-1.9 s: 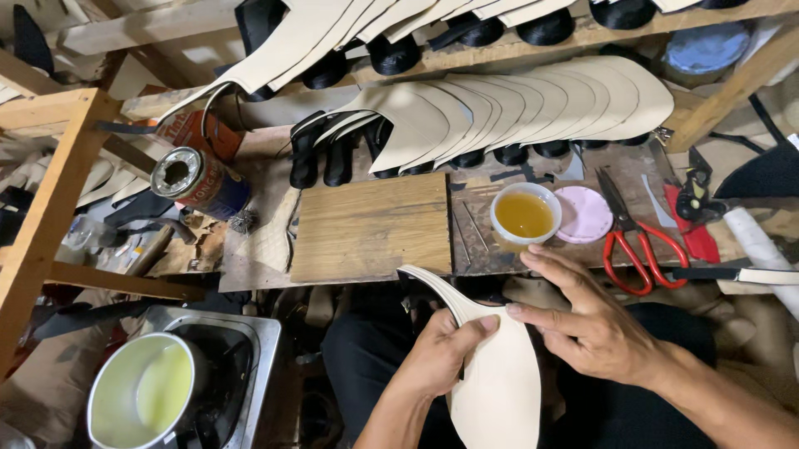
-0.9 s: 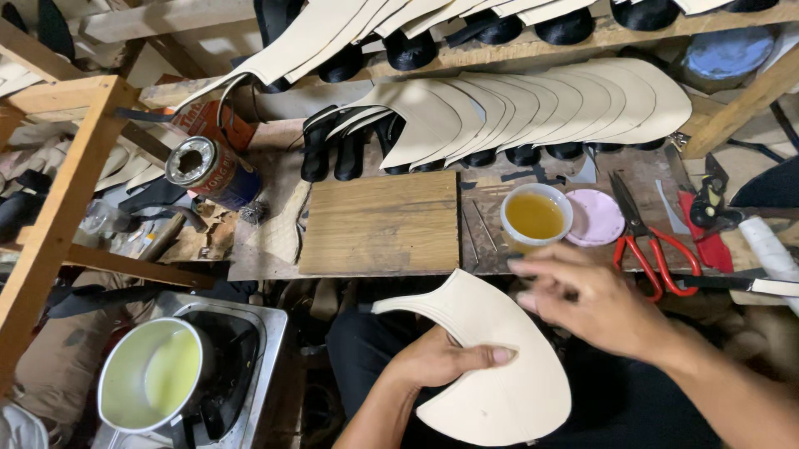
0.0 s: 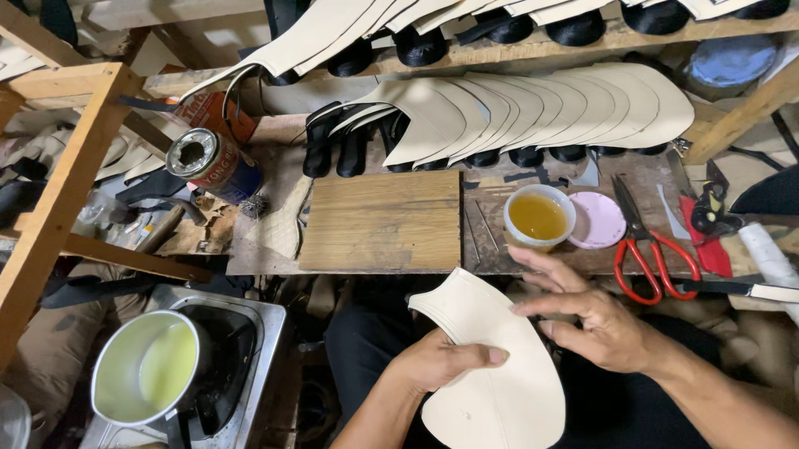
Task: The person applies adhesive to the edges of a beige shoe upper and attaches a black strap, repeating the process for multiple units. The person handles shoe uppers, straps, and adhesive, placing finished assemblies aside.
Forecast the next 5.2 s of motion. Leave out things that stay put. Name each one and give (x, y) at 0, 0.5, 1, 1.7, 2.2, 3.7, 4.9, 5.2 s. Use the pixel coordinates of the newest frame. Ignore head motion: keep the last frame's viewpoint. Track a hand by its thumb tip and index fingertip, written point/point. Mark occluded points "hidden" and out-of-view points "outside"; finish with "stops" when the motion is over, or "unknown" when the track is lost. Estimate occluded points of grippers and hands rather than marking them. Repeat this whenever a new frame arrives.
beige shoe upper with black strap: (499, 355) (479, 337) (476, 337) (480, 336) (469, 328) (456, 301) (464, 290) (449, 285)
left hand: (495, 357)/(508, 332) (474, 325)/(483, 304) (481, 348)/(493, 329) (476, 349)/(493, 316) (467, 332)/(485, 312) (471, 309)/(474, 287) (497, 327)/(509, 322) (487, 315)/(501, 308)
right hand: (548, 333)/(517, 323) (553, 345)/(531, 331) (539, 256)/(549, 237) (538, 329)/(507, 319) (549, 350)/(522, 337) (537, 245)/(549, 226) (548, 322)/(531, 298) (544, 342)/(516, 330)

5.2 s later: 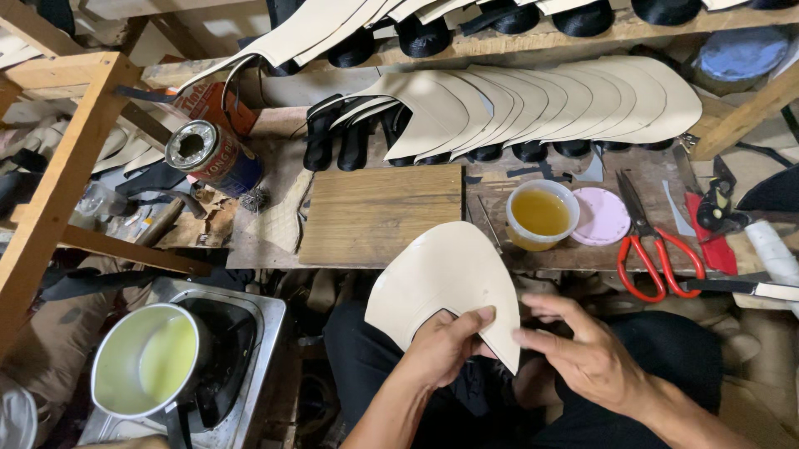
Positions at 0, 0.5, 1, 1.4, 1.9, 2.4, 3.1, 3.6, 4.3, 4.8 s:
beige shoe upper with black strap: (449, 281) (449, 271) (474, 288) (521, 324) (601, 308) (604, 323) (489, 309) (504, 328) (507, 335) (506, 353)
left hand: (488, 312)/(502, 305) (484, 294)/(506, 297) (502, 323)/(524, 323) (535, 371)/(541, 343) (441, 279)/(443, 256) (426, 265)/(431, 242) (499, 252)/(509, 241) (506, 269)/(523, 238) (513, 286)/(529, 247) (487, 271)/(497, 226)
right hand: (545, 339)/(517, 326) (543, 341)/(521, 333) (555, 319)/(535, 306) (574, 320)/(582, 244) (656, 341)/(673, 281) (643, 354)/(655, 300) (556, 255)/(560, 235) (555, 271)/(551, 232) (576, 258)/(550, 238) (548, 369)/(533, 287)

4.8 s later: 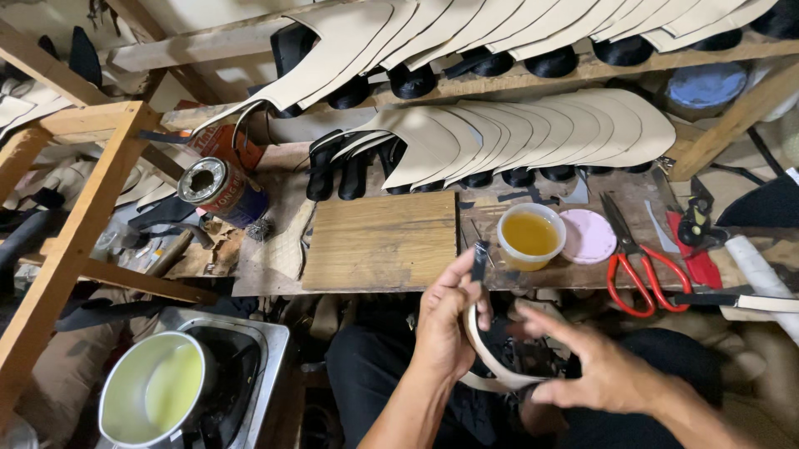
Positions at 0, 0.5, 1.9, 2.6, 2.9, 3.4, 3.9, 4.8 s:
beige shoe upper with black strap: (497, 368) (541, 341) outside outside hidden hidden hidden hidden
beige shoe upper with black strap: (767, 206) (767, 206) (767, 206) (767, 206) (767, 206) outside (510, 367) (494, 387)
left hand: (477, 290)/(484, 247) (533, 352)/(537, 331) outside (592, 402)/(606, 383) (567, 400)/(579, 377) (559, 333)/(565, 298) (485, 322)/(490, 323) (490, 338)/(504, 333)
right hand: (542, 386)/(524, 306) (556, 354)/(549, 284) outside outside outside outside (561, 286)/(563, 258) (541, 344)/(509, 329)

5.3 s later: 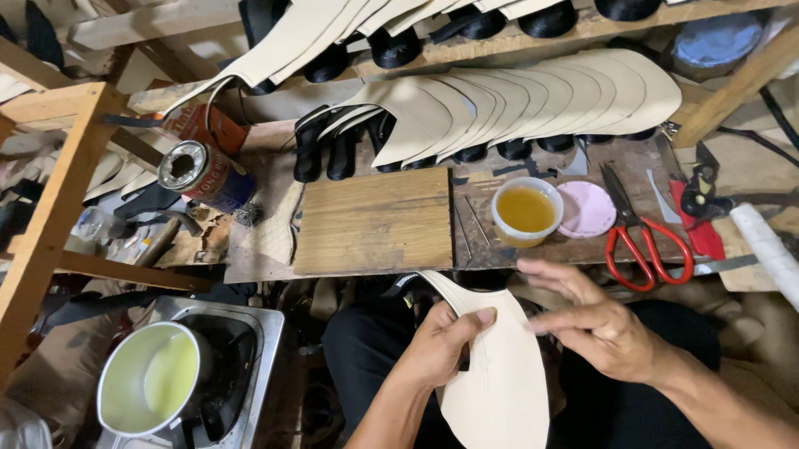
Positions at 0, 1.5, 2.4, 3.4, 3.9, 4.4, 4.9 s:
beige shoe upper with black strap: (497, 368) (495, 355) (475, 345) (474, 331) (461, 312) (440, 281) (443, 276)
left hand: (488, 316)/(503, 310) (489, 351)/(500, 329) (476, 351)/(489, 325) (473, 338)/(486, 313) (469, 321)/(473, 299) (456, 288)/(462, 267) (459, 283)/(463, 262)
right hand: (551, 334)/(529, 330) (546, 330)/(510, 326) (543, 328)/(519, 318) (548, 332)/(525, 323) (530, 251)/(537, 227) (517, 301)/(506, 268) (531, 326)/(505, 318)

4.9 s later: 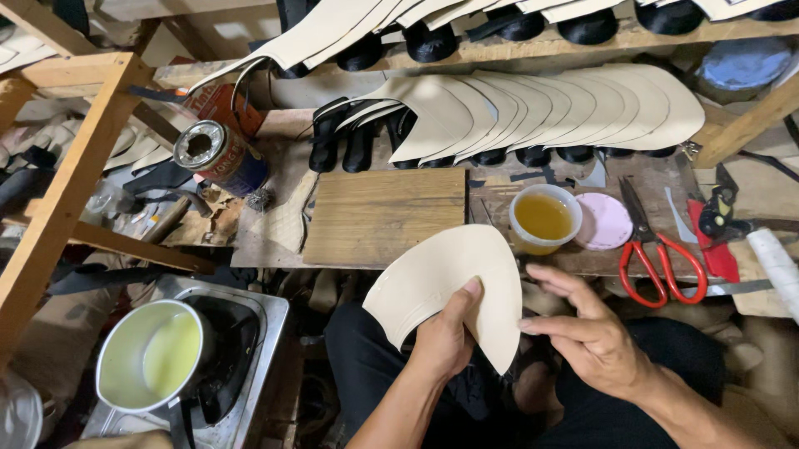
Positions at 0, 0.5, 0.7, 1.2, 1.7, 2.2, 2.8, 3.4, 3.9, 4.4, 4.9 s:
beige shoe upper with black strap: (456, 277) (463, 274) (451, 266) (470, 274) (519, 283) (427, 286) (479, 314) (507, 334) (497, 347) (496, 347) (516, 339)
left hand: (476, 284)/(480, 263) (503, 309)/(515, 306) (496, 300)/(510, 296) (517, 308)/(530, 315) (382, 259)/(395, 241) (317, 211)/(340, 184) (484, 243)/(504, 217) (520, 277)/(540, 230) (521, 293)/(543, 251) (513, 297)/(536, 255) (456, 248)/(466, 207)
right hand: (545, 332)/(521, 322) (549, 313)/(529, 291) (543, 331)/(517, 318) (563, 308)/(559, 271) (557, 312)/(572, 247) (551, 271)/(557, 234) (562, 241)/(561, 228) (552, 264)/(535, 242) (574, 249)/(550, 228) (581, 259)/(557, 229) (544, 399)/(557, 311)

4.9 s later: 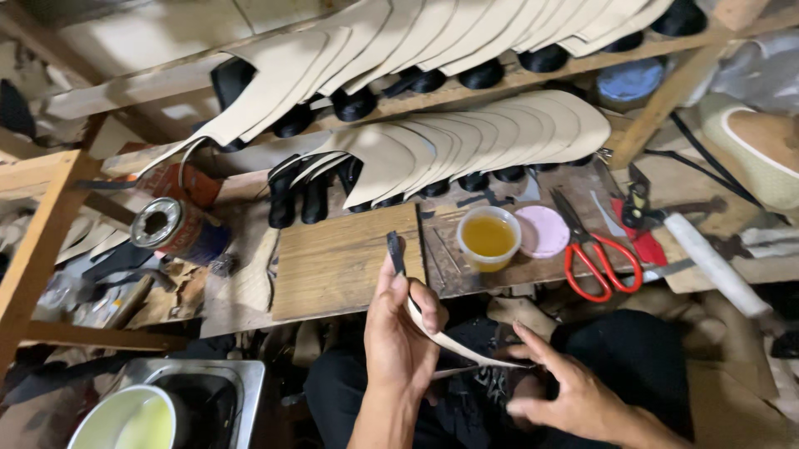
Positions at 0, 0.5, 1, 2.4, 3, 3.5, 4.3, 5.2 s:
beige shoe upper with black strap: (468, 355) (715, 378) outside hidden hidden hidden hidden hidden
pink plastic lid: (541, 231) (541, 231) (541, 231) (528, 189) (489, 230) (486, 232) (476, 234) (481, 236)
clear plastic cup of adhesive: (488, 238) (488, 238) (488, 238) (487, 235) (473, 239) (472, 243) stops
left hand: (399, 280)/(406, 241) (525, 276)/(523, 231) (575, 306)/(576, 253) (499, 275)/(459, 210) (495, 273)/(462, 215) (489, 274)/(460, 217) (486, 274)/(461, 224) (488, 273)/(461, 224)
right hand: (518, 410)/(515, 321) (731, 393)/(772, 330) outside (512, 198)/(528, 139) (492, 261)/(465, 206) (484, 261)/(460, 206) (456, 252)/(452, 209) (473, 260)/(455, 215)

